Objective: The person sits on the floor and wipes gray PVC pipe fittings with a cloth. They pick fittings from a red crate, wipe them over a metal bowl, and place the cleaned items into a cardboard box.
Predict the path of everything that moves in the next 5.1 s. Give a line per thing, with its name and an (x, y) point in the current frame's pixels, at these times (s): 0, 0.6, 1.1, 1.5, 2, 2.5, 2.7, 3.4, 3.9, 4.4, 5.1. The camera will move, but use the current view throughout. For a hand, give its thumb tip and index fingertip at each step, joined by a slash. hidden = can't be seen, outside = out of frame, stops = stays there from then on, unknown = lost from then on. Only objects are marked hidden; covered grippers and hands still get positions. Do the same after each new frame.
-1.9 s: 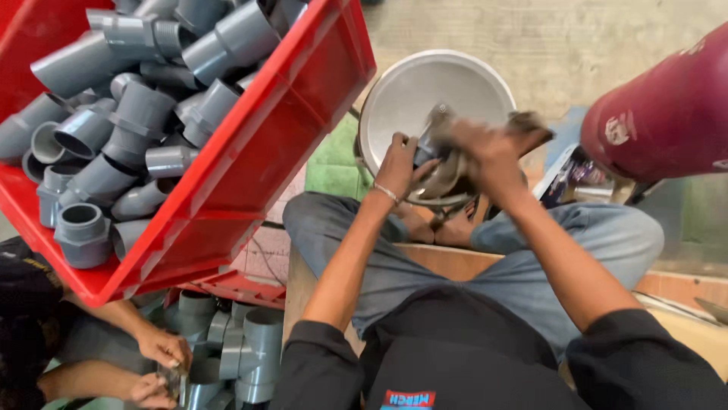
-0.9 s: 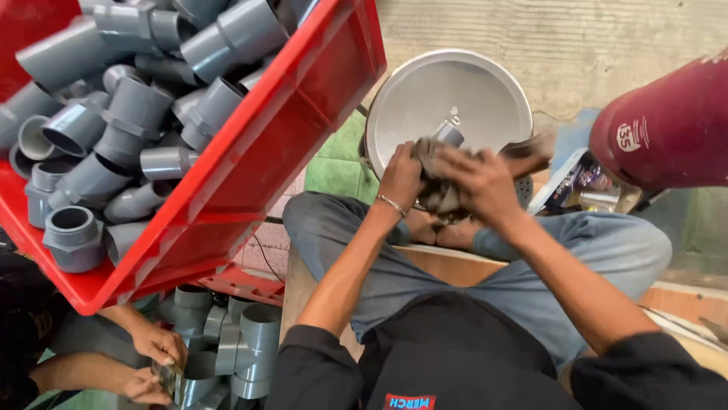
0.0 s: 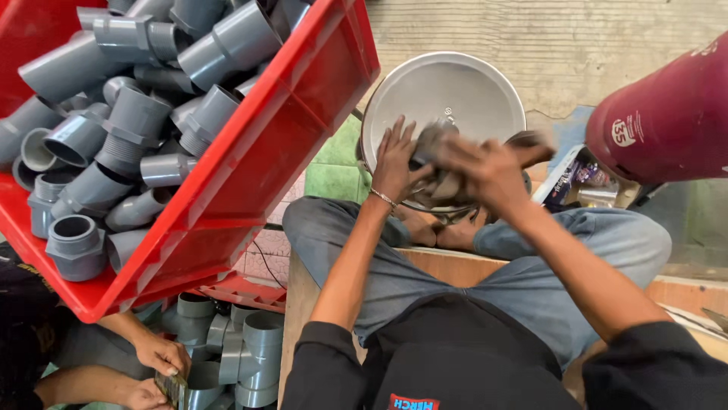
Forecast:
brown cloth rag: (466, 171) (471, 156) (456, 171) (474, 152) (474, 158) (465, 166) (462, 143) (455, 170) (457, 173) (450, 151) (454, 142)
gray PVC pipe fitting: (427, 146) (432, 140) (439, 132) (433, 148) (428, 141) (422, 143) (423, 139) (422, 142) (420, 142) (415, 149) (415, 136)
left hand: (437, 166)/(418, 143) (439, 173)/(430, 133) (441, 171)/(437, 119) (445, 179)/(435, 120) (444, 179)/(429, 114) (421, 175)/(422, 117) (432, 170)/(419, 113) (423, 173)/(422, 116) (433, 173)/(423, 115) (424, 173)/(419, 114) (412, 162)/(409, 115)
right hand: (462, 165)/(441, 158) (488, 146)/(467, 126) (453, 165)/(435, 158) (468, 143)/(451, 136) (477, 160)/(463, 154) (455, 163)/(448, 166) (458, 136)/(454, 141) (456, 174)/(443, 170) (466, 184)/(441, 172) (446, 148)/(429, 131) (457, 146)/(440, 140)

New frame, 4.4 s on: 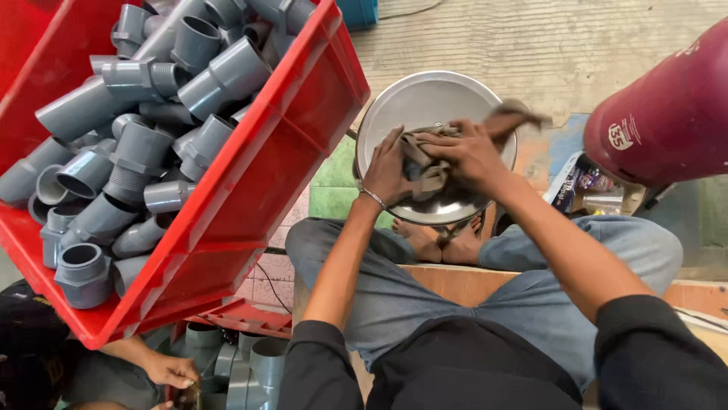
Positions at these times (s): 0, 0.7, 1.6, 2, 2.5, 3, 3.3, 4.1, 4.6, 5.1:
brown cloth rag: (444, 165) (447, 157) (451, 166) (444, 175) (439, 180) (448, 168) (440, 177) (442, 178) (436, 167) (444, 154)
gray PVC pipe fitting: (411, 166) (410, 154) (409, 160) (404, 162) (403, 159) (407, 151) (400, 162) (399, 154) (397, 142) (392, 150)
left hand: (421, 189)/(412, 132) (408, 179)/(402, 134) (418, 191)/(401, 142) (409, 187)/(403, 141) (409, 183)/(404, 134) (410, 181)/(400, 133) (405, 188)/(393, 139) (400, 186)/(388, 132) (401, 153)/(379, 148) (401, 165)/(382, 151)
right hand: (439, 162)/(421, 147) (450, 160)/(434, 155) (441, 164)/(426, 168) (445, 167)/(424, 164) (443, 179)/(416, 174) (444, 161)/(417, 141) (439, 180)/(411, 169) (438, 179)/(414, 149) (424, 121)/(404, 108) (399, 140)/(392, 141)

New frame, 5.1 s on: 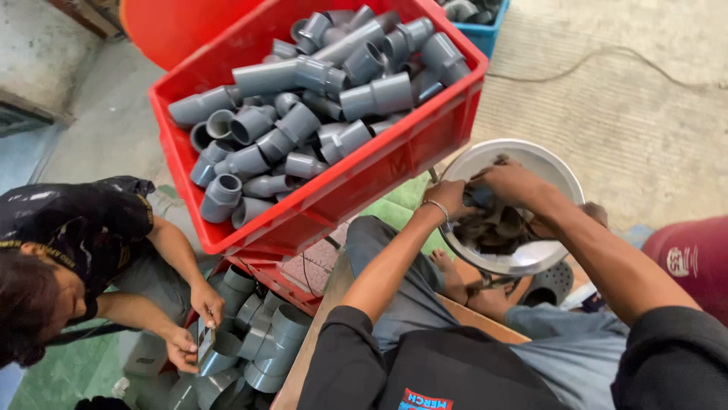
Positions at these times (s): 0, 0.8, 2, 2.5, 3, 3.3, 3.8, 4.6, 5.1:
gray PVC pipe fitting: (479, 196) (395, 95) (222, 62) (241, 75) (240, 56) hidden hidden hidden hidden
left hand: (478, 210)/(464, 192) (401, 117)/(388, 92) (233, 81)/(219, 66) (249, 95)/(236, 77) (337, 31)/(331, 13) (506, 63)/(512, 44) outside outside outside
right hand: (487, 190)/(480, 188) (421, 112)/(399, 101) unknown

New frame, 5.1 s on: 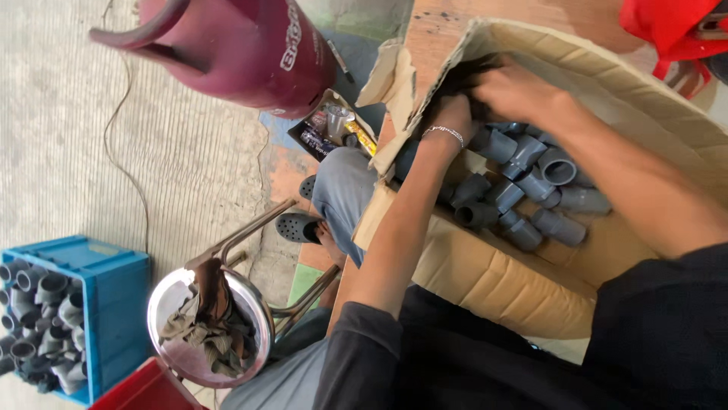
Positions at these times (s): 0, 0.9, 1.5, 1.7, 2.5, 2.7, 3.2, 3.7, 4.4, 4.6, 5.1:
brown cloth rag: (212, 325) (212, 325) (212, 325) (212, 325) (189, 318) (192, 311) (187, 315) (182, 327) (191, 328) (194, 317) (191, 309)
gray PVC pipe fitting: (479, 105) (253, 266) (202, 394) (206, 383) (216, 351) (219, 356) (221, 354) (213, 352) stops
left hand: (475, 124)/(465, 115) (265, 280)/(250, 259) (202, 394)/(201, 392) (205, 383)/(208, 385) (229, 353)/(208, 354) (229, 353)/(207, 354) (227, 353)/(211, 355) (227, 353)/(212, 354) (228, 355)/(215, 357) (228, 356)/(214, 357) (226, 357)/(208, 356)
right hand: (487, 108)/(480, 102) (286, 266)/(250, 259) (220, 373)/(201, 383) (218, 372)/(195, 381) (209, 354)/(188, 371) (190, 355)/(167, 366) (184, 368)/(180, 370) (194, 378)/(186, 377) (201, 385)/(186, 374) (201, 375)/(187, 364) (205, 371)/(192, 357)

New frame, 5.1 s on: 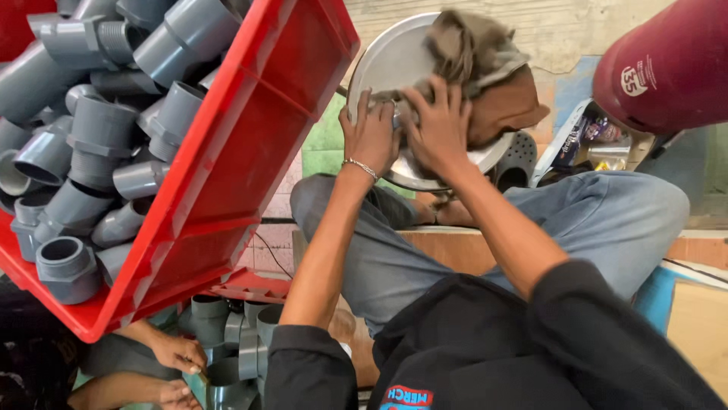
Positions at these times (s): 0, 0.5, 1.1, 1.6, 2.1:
brown cloth rag: (483, 80) (489, 117) (477, 78) (487, 116) (483, 115)
gray PVC pipe fitting: (397, 118) (410, 120) (399, 114) (411, 142) (408, 139)
left hand: (401, 133)/(393, 109) (406, 131)/(395, 109) (406, 136)/(395, 109) (402, 139)/(408, 118) (398, 139)/(409, 118)
right hand: (401, 119)/(408, 95) (417, 146)/(419, 113) (407, 118)/(409, 94) (418, 158)/(424, 122) (413, 136)/(420, 106)

